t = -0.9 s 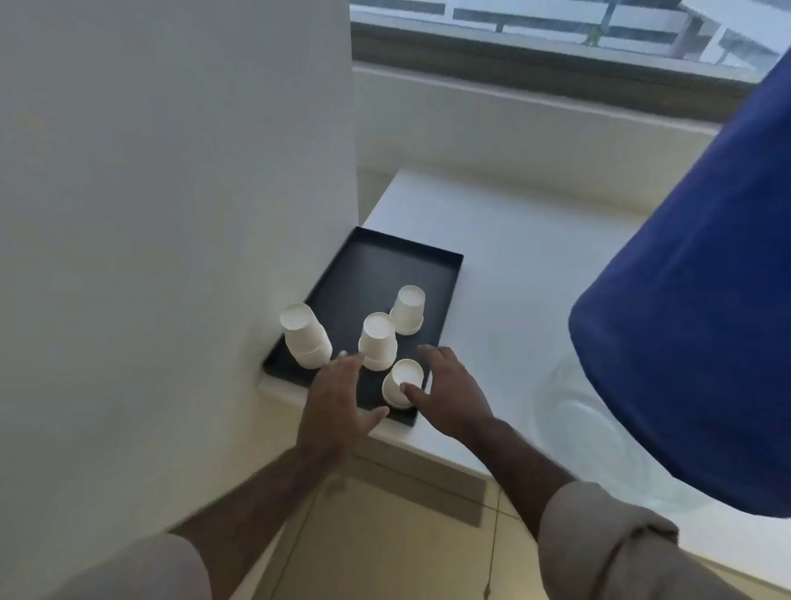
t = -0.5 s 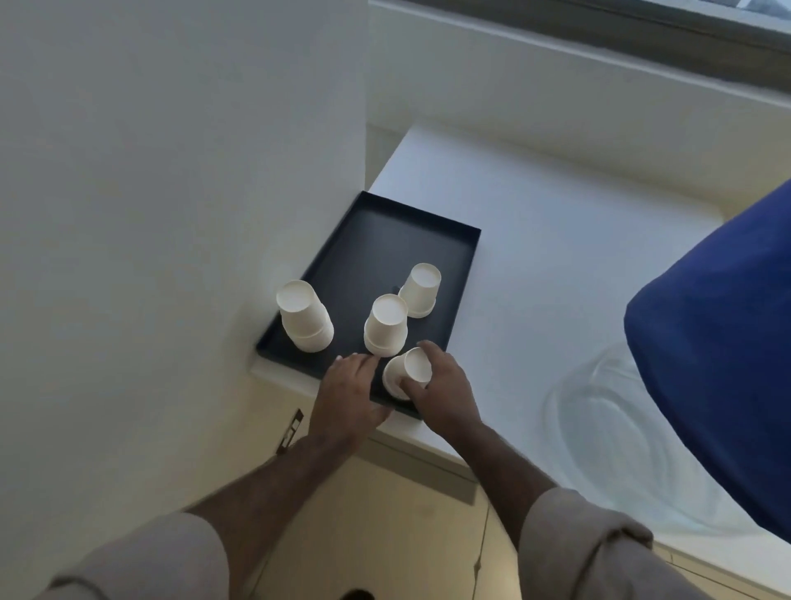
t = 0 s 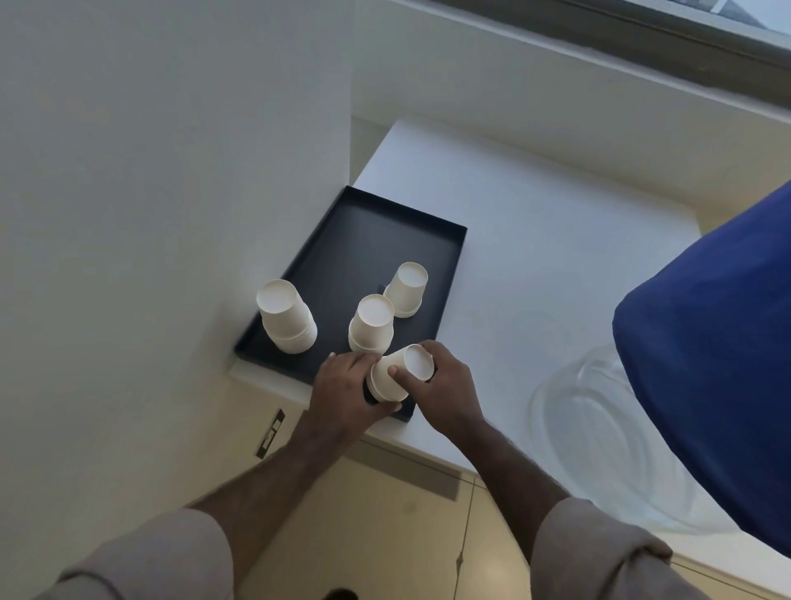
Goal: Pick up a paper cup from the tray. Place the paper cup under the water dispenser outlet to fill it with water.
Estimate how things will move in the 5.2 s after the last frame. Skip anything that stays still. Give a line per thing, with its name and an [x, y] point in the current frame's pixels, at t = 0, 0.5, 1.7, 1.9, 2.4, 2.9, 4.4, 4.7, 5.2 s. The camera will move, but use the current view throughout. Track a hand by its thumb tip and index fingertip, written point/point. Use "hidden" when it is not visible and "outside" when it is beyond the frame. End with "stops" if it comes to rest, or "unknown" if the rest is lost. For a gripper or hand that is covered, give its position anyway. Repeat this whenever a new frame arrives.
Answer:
white paper cup: [404, 370] [415, 359] [535, 527] [543, 563] [560, 553] [574, 546] stops
left hand: [398, 407]/[377, 363] [392, 405]/[371, 373] [581, 581]/[537, 494] outside/[560, 539] [582, 594]/[564, 544] [587, 575]/[577, 530] [585, 571]/[572, 524] stops
right hand: [392, 366]/[410, 354] [407, 354]/[428, 339] [596, 518]/[553, 558] [641, 569]/[631, 577] [609, 586]/[608, 540] [636, 558]/[613, 552] [636, 559]/[609, 547] [640, 562]/[618, 562] [642, 561]/[618, 561]

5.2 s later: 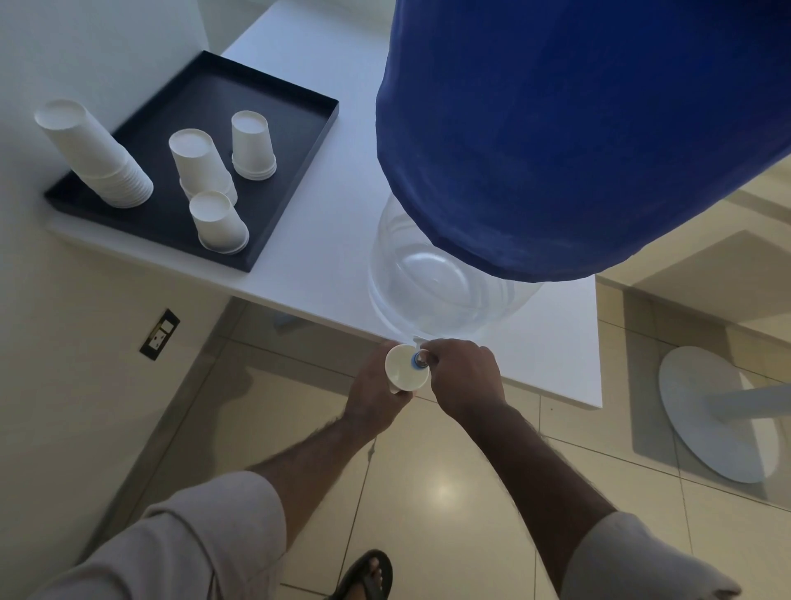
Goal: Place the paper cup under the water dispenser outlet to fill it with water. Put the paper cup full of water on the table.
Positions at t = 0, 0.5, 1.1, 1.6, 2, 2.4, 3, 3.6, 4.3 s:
white paper cup: [407, 369] [407, 369] [405, 369] [407, 370] [404, 381] [405, 401] [478, 441] [603, 382] [554, 356]
left hand: [417, 389]/[406, 352] [416, 390]/[406, 352] [427, 386]/[411, 353] [424, 394]/[416, 353] [422, 406]/[410, 362] [417, 430]/[409, 384] [487, 481]/[493, 418] [597, 420]/[605, 352] [548, 382]/[550, 345]
right hand: [440, 356]/[422, 360] [439, 358]/[425, 366] [419, 383]/[424, 352] [436, 376]/[429, 363] [428, 387]/[416, 374] [431, 409]/[419, 392] [517, 449]/[499, 427] [644, 398]/[629, 375] [581, 373]/[569, 356]

